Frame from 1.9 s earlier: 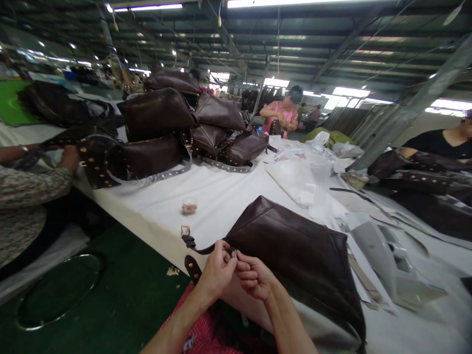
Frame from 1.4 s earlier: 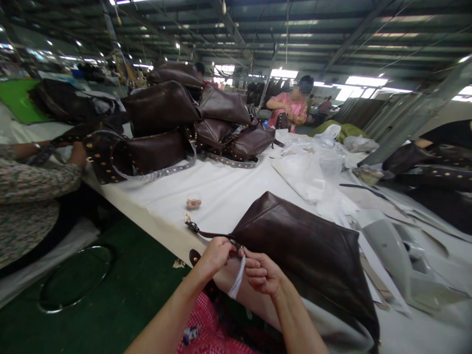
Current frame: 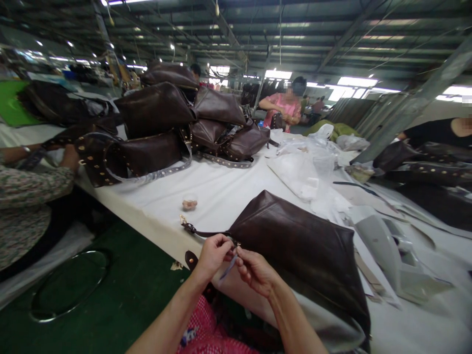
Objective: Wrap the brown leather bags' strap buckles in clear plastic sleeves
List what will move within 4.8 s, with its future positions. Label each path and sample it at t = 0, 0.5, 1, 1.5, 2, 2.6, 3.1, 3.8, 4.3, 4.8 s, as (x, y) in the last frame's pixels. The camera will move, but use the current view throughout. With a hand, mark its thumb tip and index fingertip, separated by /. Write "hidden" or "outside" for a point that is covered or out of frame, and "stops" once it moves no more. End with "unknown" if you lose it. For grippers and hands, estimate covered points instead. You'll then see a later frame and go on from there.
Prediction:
small white wrapping strip: (229, 266) (231, 265) (233, 262) (234, 259) (232, 263) (228, 268) (222, 269) (233, 256) (233, 257) (235, 262)
left hand: (232, 244)/(232, 248) (233, 243)/(233, 249) (232, 250)/(237, 258) (230, 252)/(237, 252) (237, 259)/(233, 260) (243, 258)/(238, 262) (239, 250)/(238, 247) (229, 256)/(235, 251) (229, 254)/(238, 252) (230, 259)/(240, 255)
right hand: (235, 246)/(235, 254) (235, 250)/(234, 255) (233, 247)/(234, 262) (234, 248)/(235, 264) (233, 248)/(235, 263) (236, 254)/(235, 270) (234, 254)/(232, 257) (233, 253)/(231, 257) (240, 253)/(237, 252) (239, 253)/(240, 256)

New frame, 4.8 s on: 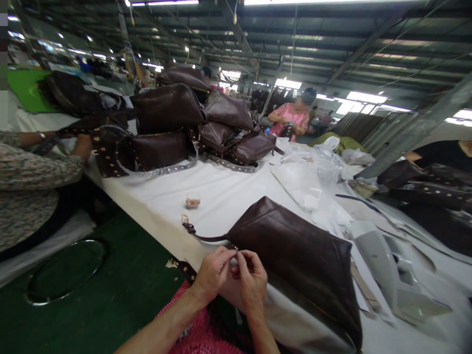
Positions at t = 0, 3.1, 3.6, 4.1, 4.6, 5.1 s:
piece of clear tape: hidden hidden hidden (395, 294) (236, 260) (232, 259)
right hand: (238, 253)/(238, 257) (427, 270)/(434, 275) unknown

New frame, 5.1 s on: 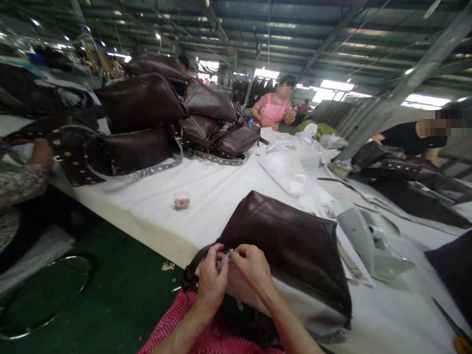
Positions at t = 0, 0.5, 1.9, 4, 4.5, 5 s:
brown leather bag with studded strap: (286, 244) (285, 243) (287, 246) (299, 216) (264, 171) (248, 194)
small white wrapping strip: (223, 261) (228, 255) (228, 261) hidden hidden (302, 216)
left hand: (226, 259)/(226, 248) (230, 257)/(230, 257) (230, 262)/(222, 257) (237, 266)/(236, 270) (233, 203)/(244, 209) (209, 195)/(213, 199)

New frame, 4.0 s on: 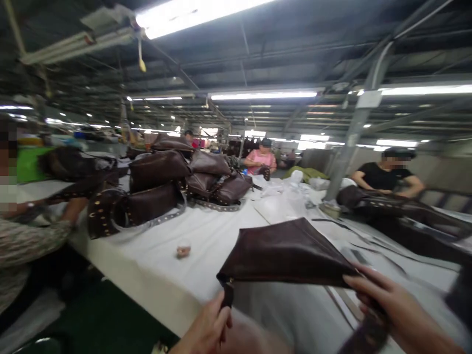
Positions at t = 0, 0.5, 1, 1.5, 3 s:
brown leather bag with studded strap: (284, 256) (247, 217) (244, 238) (241, 242) (267, 241)
left hand: (234, 310)/(235, 319) (231, 247)/(241, 254) (210, 241)/(214, 245) (221, 280)/(211, 260) (319, 346)/(316, 333)

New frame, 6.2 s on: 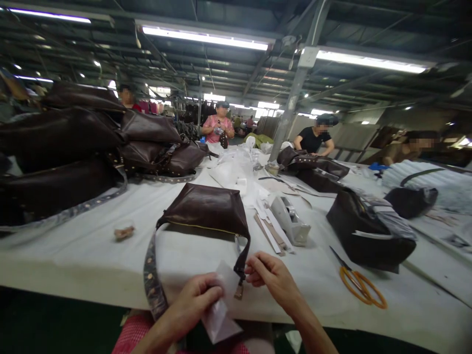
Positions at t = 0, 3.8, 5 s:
clear plastic sleeve: (221, 305) (204, 295) (186, 326)
left hand: (224, 292)/(227, 299) (191, 292)/(194, 284) (190, 312)/(181, 320)
right hand: (246, 260)/(247, 270) (215, 279)/(220, 272) (216, 298)/(217, 286)

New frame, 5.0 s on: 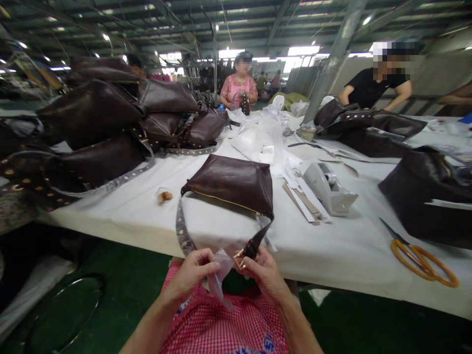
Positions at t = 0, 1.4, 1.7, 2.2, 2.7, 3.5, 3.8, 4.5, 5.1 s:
brown leather bag with studded strap: (232, 184) (236, 180) (237, 181) (237, 180) (238, 180) (240, 179) (241, 179) (246, 180) (246, 180)
clear plastic sleeve: (219, 275) (230, 281) (232, 282) (238, 282) (237, 277) (240, 277) (244, 278) (247, 277) (247, 274)
left hand: (222, 266)/(214, 271) (232, 275)/(228, 279) (235, 276)/(231, 280) (241, 276)/(239, 282) (243, 266)/(246, 270) (250, 265)/(246, 269) (254, 267)/(250, 272) (254, 254)/(253, 262) (257, 253)/(241, 238)
right hand: (245, 257)/(245, 247) (252, 262)/(253, 245) (251, 262)/(254, 248) (250, 260)/(253, 247) (255, 254)/(250, 250) (259, 248)/(253, 249) (263, 244)/(255, 248) (263, 244)/(260, 252) (263, 243)/(259, 250)

